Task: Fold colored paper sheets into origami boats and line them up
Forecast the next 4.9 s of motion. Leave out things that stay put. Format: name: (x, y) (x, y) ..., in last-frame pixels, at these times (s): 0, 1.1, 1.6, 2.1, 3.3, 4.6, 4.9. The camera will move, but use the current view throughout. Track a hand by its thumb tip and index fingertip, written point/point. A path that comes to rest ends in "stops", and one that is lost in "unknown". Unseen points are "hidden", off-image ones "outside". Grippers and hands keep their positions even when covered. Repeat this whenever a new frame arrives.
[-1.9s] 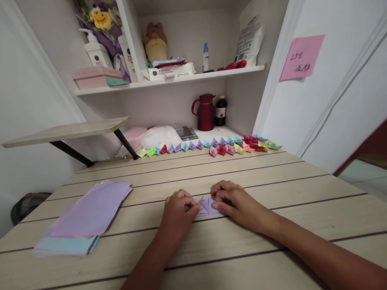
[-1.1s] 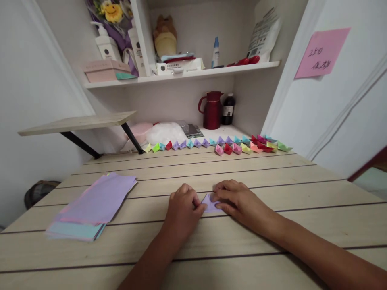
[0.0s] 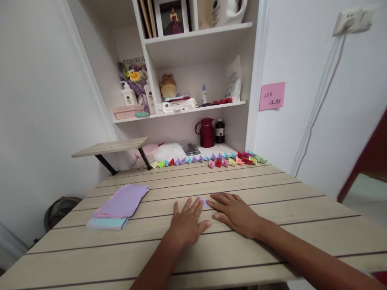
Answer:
purple folded origami paper: (204, 205) (199, 204) (199, 208) (204, 219) (194, 196) stops
left hand: (210, 223)/(205, 203) (200, 217)/(197, 204) (196, 212)/(194, 194) (191, 207)/(192, 190) (178, 195)/(178, 191) (189, 197)/(188, 199) (191, 198)/(191, 198)
right hand: (215, 216)/(206, 201) (209, 209)/(205, 202) (203, 205)/(195, 194) (203, 208)/(204, 209) (198, 196)/(207, 201) (206, 184)/(207, 189) (194, 207)/(193, 199)

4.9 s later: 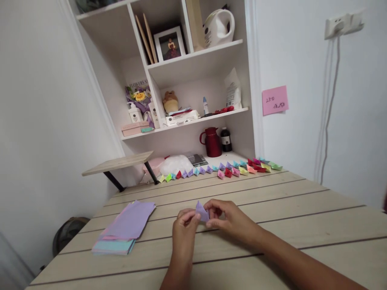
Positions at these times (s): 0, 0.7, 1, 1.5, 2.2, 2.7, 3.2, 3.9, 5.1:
purple folded origami paper: (202, 213) (209, 218) (209, 219) (199, 213) (202, 214) (212, 223) (211, 225) (215, 236) (215, 239)
left hand: (201, 215)/(202, 214) (203, 219)/(205, 214) (206, 213)/(204, 212) (196, 211)/(198, 211) (198, 211)/(204, 209) (207, 213)/(214, 217) (197, 215)/(195, 219) (205, 240)/(215, 233) (202, 238)/(213, 226)
right hand: (206, 225)/(204, 216) (209, 220)/(212, 218) (206, 219)/(212, 217) (210, 203)/(205, 201) (207, 217)/(200, 208) (209, 220)/(208, 213) (213, 222)/(215, 220) (223, 232)/(217, 230) (223, 237)/(215, 235)

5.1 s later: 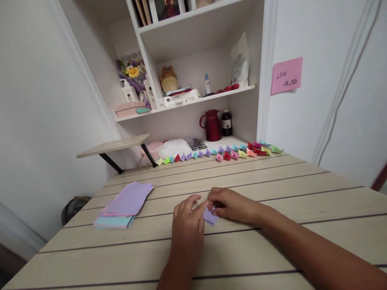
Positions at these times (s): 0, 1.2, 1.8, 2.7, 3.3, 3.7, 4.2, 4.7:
purple folded origami paper: (210, 215) (211, 206) (213, 207) (214, 209) (211, 206) stops
left hand: (197, 215)/(209, 204) (210, 214)/(213, 207) (209, 213)/(213, 208) (206, 207)/(205, 209) (199, 201)/(205, 190) (210, 219)/(213, 196) (210, 217)/(215, 204) (209, 220)/(212, 208)
right hand: (217, 213)/(210, 212) (217, 204)/(216, 207) (217, 204)/(218, 207) (215, 201)/(220, 203) (216, 200)/(212, 203) (218, 202)/(212, 203) (218, 206)/(210, 198) (218, 208)/(209, 204)

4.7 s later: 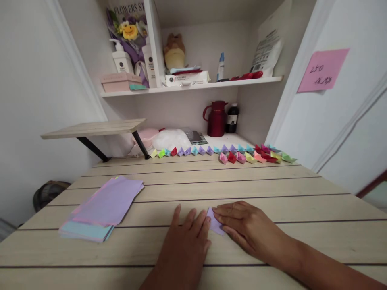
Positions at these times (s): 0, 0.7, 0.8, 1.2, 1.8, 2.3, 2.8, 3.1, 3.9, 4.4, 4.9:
purple folded origami paper: (214, 222) (211, 219) (213, 220) (213, 222) (213, 229) (212, 217) (218, 189) (222, 189) (220, 196) (212, 203) (211, 204)
left hand: (209, 240)/(213, 223) (203, 230)/(212, 225) (204, 229)/(212, 223) (206, 229)/(211, 223) (204, 228)/(209, 221) (198, 217)/(199, 209) (217, 201)/(211, 177) (217, 201)/(209, 183) (210, 192)/(213, 197) (208, 209)/(212, 209) (204, 208)/(208, 210)
right hand: (224, 229)/(211, 220) (218, 215)/(209, 205) (215, 217)/(206, 201) (215, 219)/(213, 211) (219, 235)/(214, 220) (213, 222)/(220, 213) (222, 193)/(228, 193) (229, 194)/(225, 189) (228, 197)/(219, 181) (220, 205)/(214, 208) (217, 209)/(215, 207)

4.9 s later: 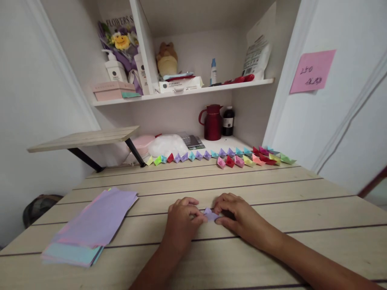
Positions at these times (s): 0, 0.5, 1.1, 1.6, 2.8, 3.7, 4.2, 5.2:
purple folded origami paper: (210, 215) (209, 215) (209, 216) (209, 215) (213, 217) (206, 217) (207, 214) (203, 202)
left hand: (203, 219)/(206, 223) (203, 215)/(204, 221) (203, 216)/(203, 218) (201, 213)/(203, 213) (210, 241)/(213, 216) (202, 253)/(204, 220) (199, 251)/(202, 222) (194, 190)/(201, 189)
right hand: (217, 220)/(213, 219) (214, 212)/(216, 218) (215, 213)/(218, 215) (214, 209)/(218, 213) (220, 225)/(208, 203) (219, 235)/(211, 226) (221, 226)/(213, 216) (208, 205)/(207, 201)

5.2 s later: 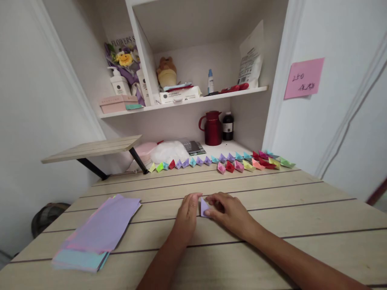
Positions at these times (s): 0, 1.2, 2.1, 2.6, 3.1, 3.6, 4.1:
purple folded origami paper: (204, 207) (213, 203) (219, 209) (219, 211) (223, 216) (213, 209) (215, 214)
left hand: (195, 196)/(203, 195) (210, 204)/(211, 207) (214, 210)/(224, 207) (214, 210)/(222, 210) (217, 210)/(221, 213) (208, 203)/(207, 205) (212, 207)/(211, 210)
right hand: (209, 211)/(208, 206) (224, 191)/(215, 193) (217, 208)/(212, 203) (219, 210)/(215, 209) (218, 209)/(221, 219) (219, 202)/(212, 198) (217, 219)/(220, 228)

